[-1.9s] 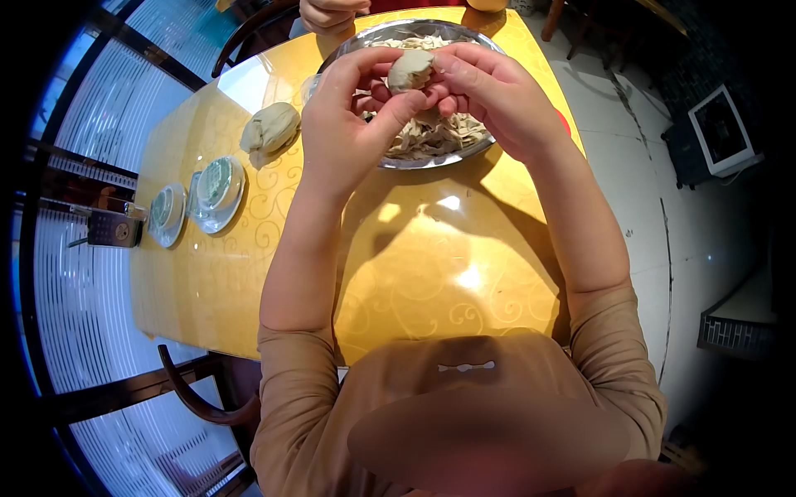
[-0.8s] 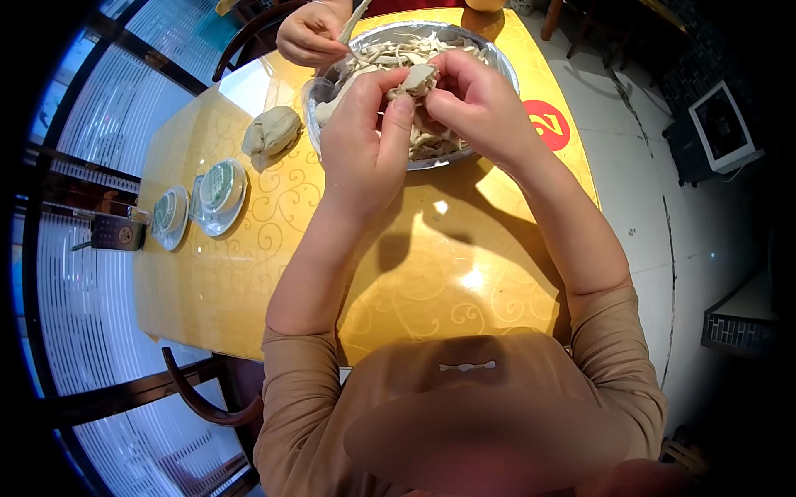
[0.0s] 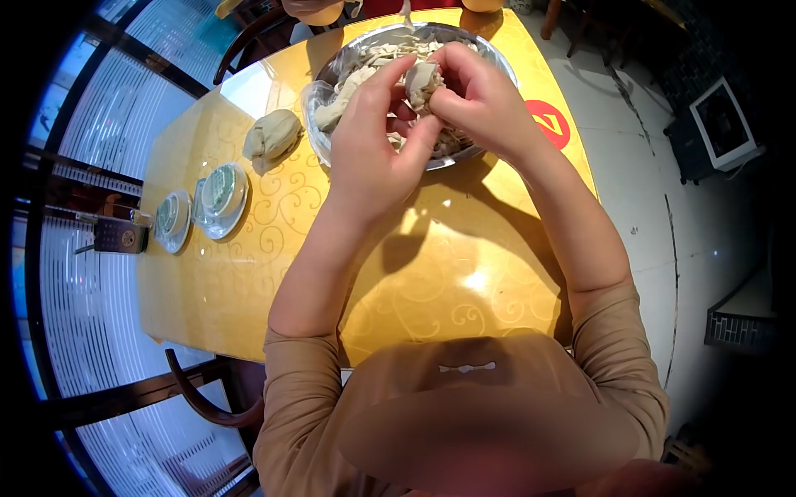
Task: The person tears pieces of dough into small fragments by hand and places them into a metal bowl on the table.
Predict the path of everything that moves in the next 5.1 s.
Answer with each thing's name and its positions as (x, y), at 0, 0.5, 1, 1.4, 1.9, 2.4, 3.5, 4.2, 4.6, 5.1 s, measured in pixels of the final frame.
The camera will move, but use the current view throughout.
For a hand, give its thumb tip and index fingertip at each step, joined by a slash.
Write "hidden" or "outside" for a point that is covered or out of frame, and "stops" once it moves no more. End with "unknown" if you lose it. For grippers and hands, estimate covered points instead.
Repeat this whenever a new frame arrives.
pale dough piece: (422, 83) (395, 93) (398, 93) (397, 86) (238, 89) (368, 143) (367, 134) (377, 133) (379, 132) (382, 141)
left hand: (428, 118)/(418, 74) (391, 102)/(394, 75) (393, 107)/(397, 78) (389, 101)/(391, 75) (210, 103)/(195, 82) (358, 92)/(372, 69) (375, 89)/(367, 77) (396, 100)/(387, 86) (401, 111)/(392, 97) (398, 105)/(393, 100)
right hand: (430, 94)/(432, 81) (420, 103)/(424, 93) (407, 102)/(429, 89) (439, 78)/(451, 72) (516, 17)/(515, 21) (440, 98)/(419, 66) (474, 60)/(468, 50) (417, 109)/(400, 82) (429, 89)/(425, 76) (426, 92)/(416, 76)

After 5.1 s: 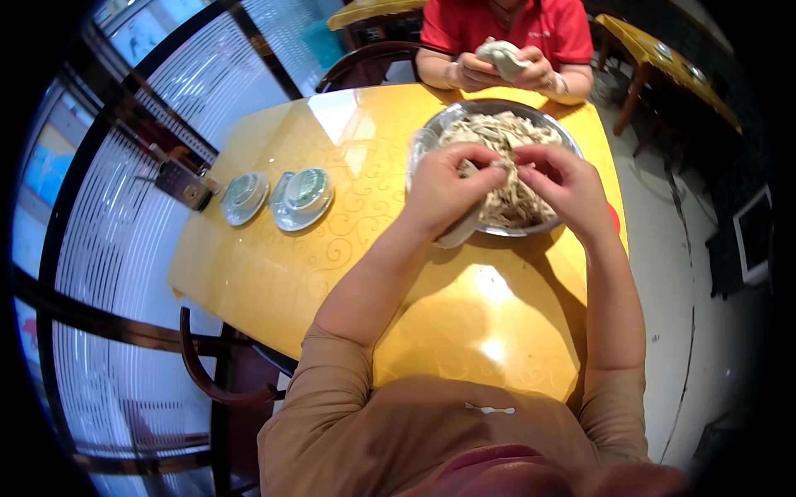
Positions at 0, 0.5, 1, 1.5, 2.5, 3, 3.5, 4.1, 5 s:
pale dough piece: (479, 199) (480, 184) (482, 180) (476, 182) (473, 181) (478, 183) (488, 193) (489, 196) (426, 180)
left hand: (500, 175)/(496, 168) (508, 191)/(498, 180) (504, 191)/(494, 176) (503, 183)/(495, 173) (495, 172)/(492, 164) (499, 182)/(494, 172) (502, 192)/(500, 181) (503, 193)/(506, 185) (456, 143)/(451, 136)
right hand: (523, 170)/(518, 155) (514, 181)/(507, 174) (515, 184)/(515, 183) (527, 176)/(529, 172) (511, 184)/(508, 171) (508, 183)/(510, 179) (511, 193)/(516, 183) (527, 166)/(528, 169) (557, 142)/(551, 143)

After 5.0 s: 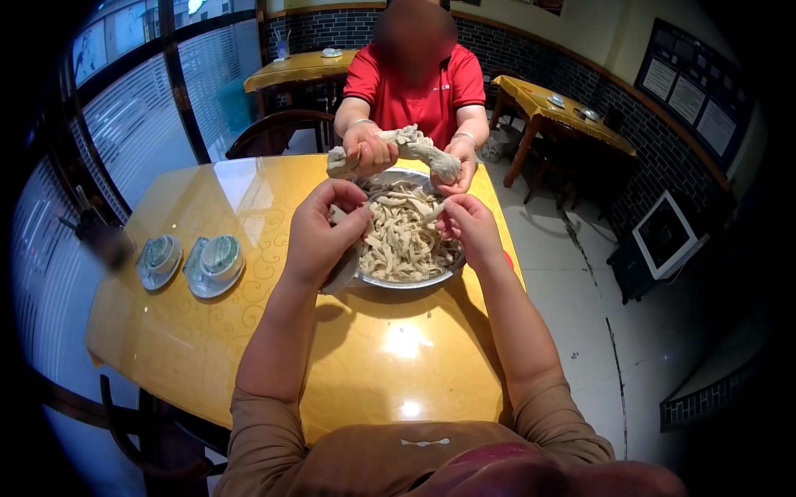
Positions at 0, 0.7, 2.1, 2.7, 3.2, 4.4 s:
pale dough piece: (341, 242) (368, 246) (381, 241) (378, 242) (371, 258) (397, 247)
left hand: (366, 209)/(361, 203) (397, 233)/(393, 223) (404, 238)/(398, 223) (402, 236)/(396, 229) (394, 216)/(385, 213) (403, 229)/(401, 218)
right hand: (450, 201)/(444, 203) (421, 227)/(414, 216) (412, 234)/(408, 224) (412, 234)/(410, 221) (420, 224)/(415, 212) (413, 232)/(416, 221)

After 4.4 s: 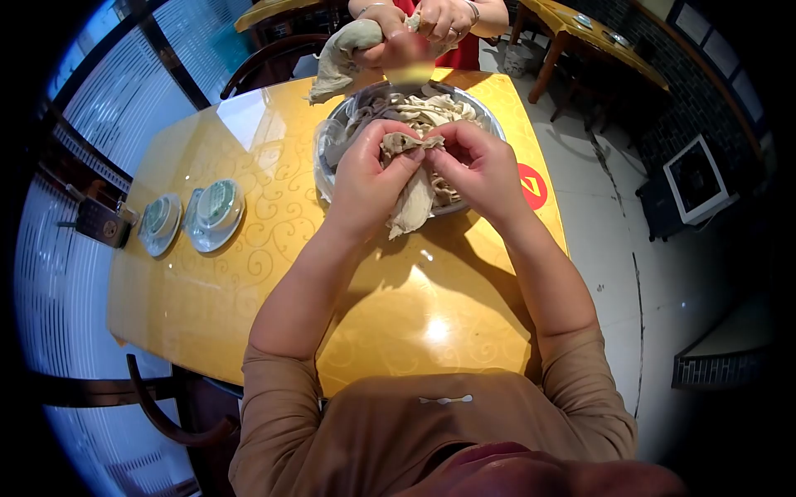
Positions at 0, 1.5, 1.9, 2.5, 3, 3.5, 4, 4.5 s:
pale dough piece: (408, 171) (279, 144) (380, 161) (380, 165) (377, 161) (388, 171) (364, 160) (290, 147)
left hand: (414, 149)/(411, 136) (283, 109)/(265, 99) (420, 163)/(409, 148) (414, 164)/(408, 156) (419, 159)/(406, 158) (416, 168)/(411, 162) (392, 142)/(389, 138) (277, 110)/(282, 103)
right hand: (428, 152)/(431, 138) (455, 131)/(452, 121) (434, 154)/(434, 144) (429, 159)/(427, 148) (422, 164)/(423, 152) (428, 166)/(429, 156) (444, 132)/(440, 135) (505, 99)/(495, 99)

